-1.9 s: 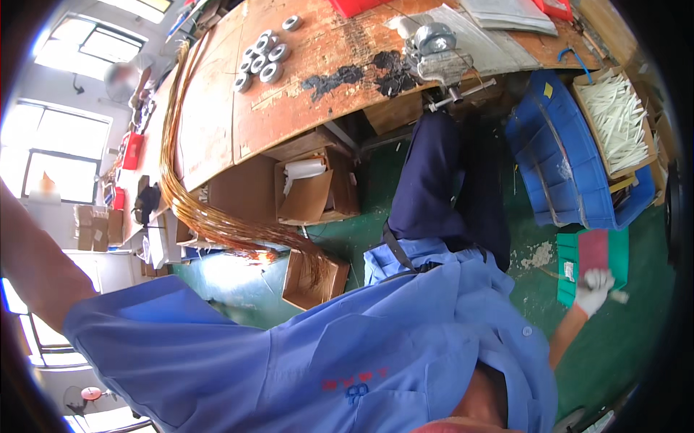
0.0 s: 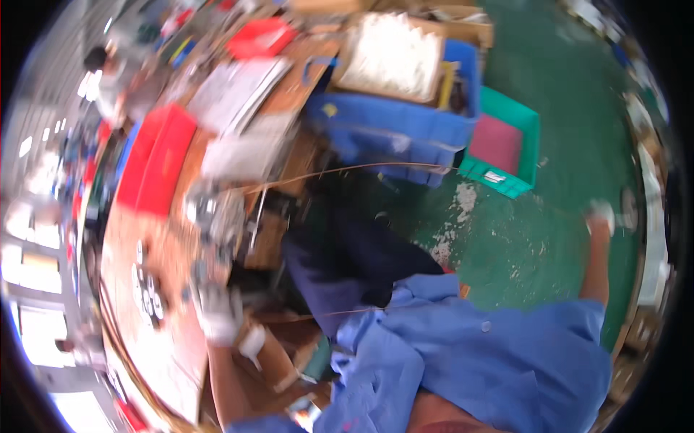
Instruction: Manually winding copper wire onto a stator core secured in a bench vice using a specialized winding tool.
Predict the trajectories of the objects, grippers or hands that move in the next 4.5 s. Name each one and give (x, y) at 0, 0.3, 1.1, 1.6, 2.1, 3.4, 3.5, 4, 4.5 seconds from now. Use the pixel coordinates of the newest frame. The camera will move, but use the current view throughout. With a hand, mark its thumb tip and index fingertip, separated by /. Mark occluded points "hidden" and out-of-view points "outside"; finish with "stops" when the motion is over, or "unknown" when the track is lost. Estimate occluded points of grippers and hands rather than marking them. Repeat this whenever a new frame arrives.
white-wrapped hook winding tool: hidden (613, 269) (252, 281) (184, 167) (221, 96) (296, 223) (317, 235) (365, 190) (400, 156)
long copper wire strand: (336, 169) (346, 204) (232, 245) hidden hidden (247, 220) (245, 226) (282, 224) (331, 188)
left hand: (252, 289)/(235, 275) (211, 215)/(202, 208) (234, 194)/(218, 195) (208, 205)/(216, 207) (206, 209)/(211, 207) (108, 109)/(111, 110) (108, 143)/(128, 141) (140, 223)/(154, 201) (209, 215)/(201, 206)
right hand: (607, 207)/(609, 205) (604, 262)/(599, 265) (259, 252)/(248, 251) (190, 174)/(199, 166) (236, 115)/(244, 133) (319, 248)/(324, 249) (347, 263)/(351, 261) (502, 265)/(511, 257) (408, 188)/(417, 190)

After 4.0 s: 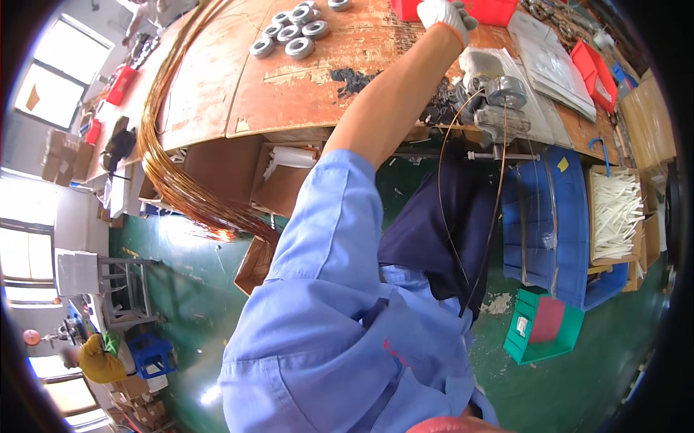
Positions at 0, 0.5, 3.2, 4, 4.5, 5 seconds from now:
white-wrapped hook winding tool: (541, 253) (556, 266) (463, 332) (533, 150) (513, 176) (510, 115)
long copper wire strand: (501, 179) (515, 199) (464, 196) (517, 151) (433, 226) (309, 132)
left hand: outside/(449, 0) (505, 99)/(501, 81) (386, 20)/(396, 13) (482, 79)/(494, 77) (488, 19)/(511, 33) (468, 4)/(501, 27)
right hand: (469, 374)/(475, 378) (534, 281)/(530, 287) (463, 364)/(466, 364) (525, 200)/(509, 199) (500, 244)/(485, 229) (512, 145)/(497, 156)

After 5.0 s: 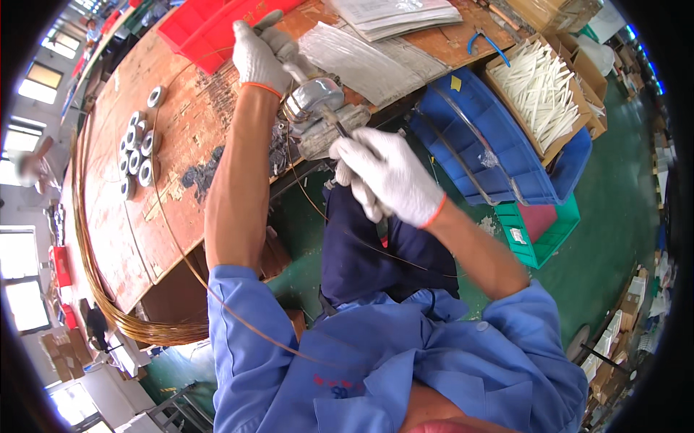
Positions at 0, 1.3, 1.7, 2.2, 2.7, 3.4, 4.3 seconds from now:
white-wrapped hook winding tool: (329, 117) (356, 146) (444, 360) (322, 129) (474, 366) (378, 227) (363, 206)
long copper wire strand: (190, 265) (295, 189) (419, 243) outside (395, 259) (294, 176) (291, 177)
left hand: (231, 23)/(279, 14) outside/(280, 12) (292, 62)/(252, 38) (271, 15)/(278, 24) (359, 117)/(367, 67) (250, 28)/(267, 28) (262, 26)/(275, 27)
right hand: (348, 150)/(344, 170) (374, 176)/(371, 206) (472, 375)/(468, 380) (341, 153)/(333, 185) (491, 365)/(483, 374) (408, 263)/(412, 291) (385, 242)/(397, 272)

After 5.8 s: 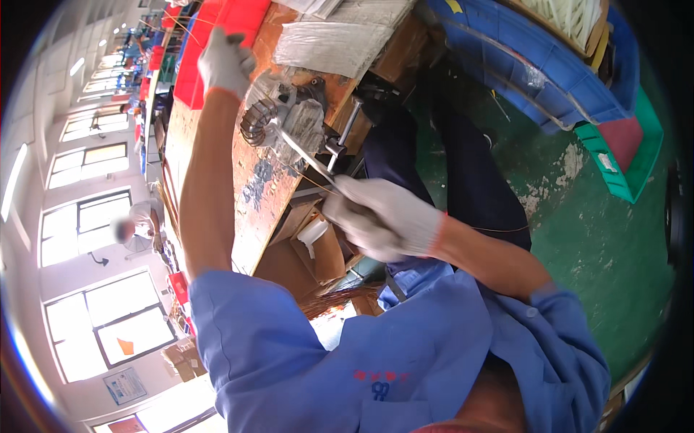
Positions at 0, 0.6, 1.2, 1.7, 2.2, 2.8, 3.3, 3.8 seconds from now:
white-wrapped hook winding tool: (311, 160) (467, 233) (332, 181) (418, 254) (477, 200) (380, 49) (346, 90) (347, 91)
long copper wire strand: (260, 92) (293, 114) (311, 181) (298, 138) (333, 190) (323, 191) (333, 193) (334, 195)
metal vise handle: (344, 135) (344, 135) (344, 135) (344, 135) (344, 135) (344, 135) (332, 148) (326, 160)
left hand: (224, 28)/(244, 36) (402, 134)/(373, 115) (211, 70)/(226, 78) (363, 192)/(369, 180) (403, 21)/(391, 30) (361, 24)/(345, 32) (282, 121)/(266, 103) (279, 120)/(262, 104)
right hand: (347, 182)/(363, 226) (488, 260)/(493, 288) (366, 212)/(400, 250) (460, 279)/(467, 314) (497, 232)/(501, 252) (369, 91)/(370, 85) (352, 132)/(359, 129) (347, 139)/(352, 123)

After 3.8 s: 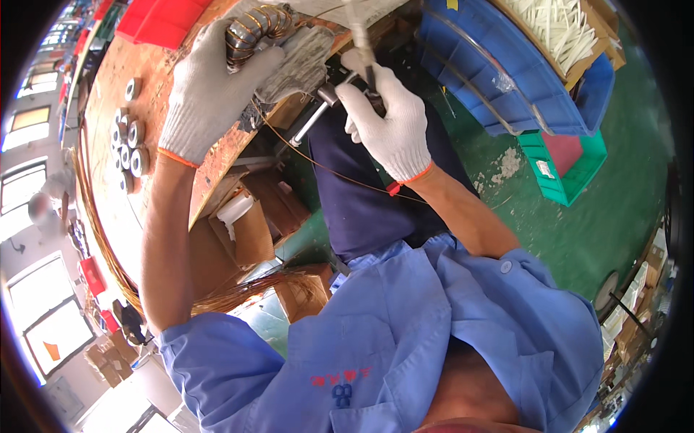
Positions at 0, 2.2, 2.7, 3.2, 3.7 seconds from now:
white-wrapped hook winding tool: (361, 41) (273, 246) (386, 84) (386, 85) (381, 57)
grey ring-shaped stator core: (257, 32) outside (251, 31) (262, 41) (259, 42)
long copper wire strand: (309, 159) outside (155, 19) (172, 22) (186, 36)
metal vise handle: (321, 110) (322, 110) (332, 97) (345, 102) (340, 98)
left hand: (267, 51)/(245, 30) outside (257, 16)/(247, 21) (271, 30)/(258, 30) (237, 98)/(235, 80)
right hand: (345, 94)/(352, 78) (341, 211)/(329, 195) (357, 106)/(334, 116) (350, 122)/(339, 113) (372, 78)/(368, 76)

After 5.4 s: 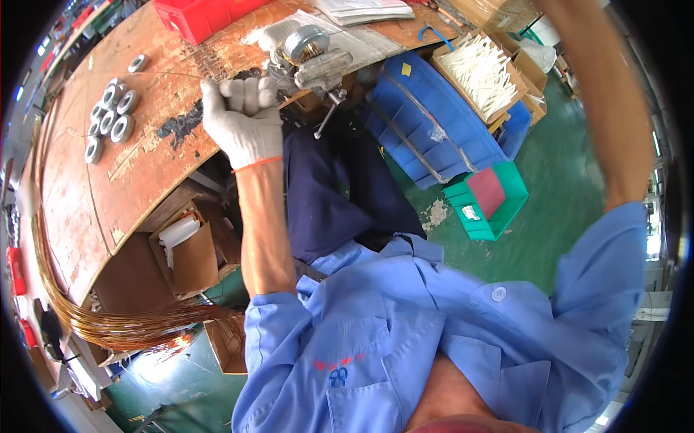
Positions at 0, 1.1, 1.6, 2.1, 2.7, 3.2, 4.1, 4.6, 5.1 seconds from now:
white-wrapped hook winding tool: hidden (358, 89) (467, 300) (363, 115) (416, 184) (430, 381) (417, 222) (348, 126) (391, 142)
long copper wire strand: (184, 75) (285, 31) (367, 132) (274, 51) (356, 126) (312, 425) (337, 163) (116, 219) (338, 91)
left hand: (204, 74)/(229, 96) (224, 4)/(231, 7) (367, 64)/(289, 48) (199, 19)/(237, 2) (121, 12)/(141, 30) outside (184, 6)/(171, 16) outside outside

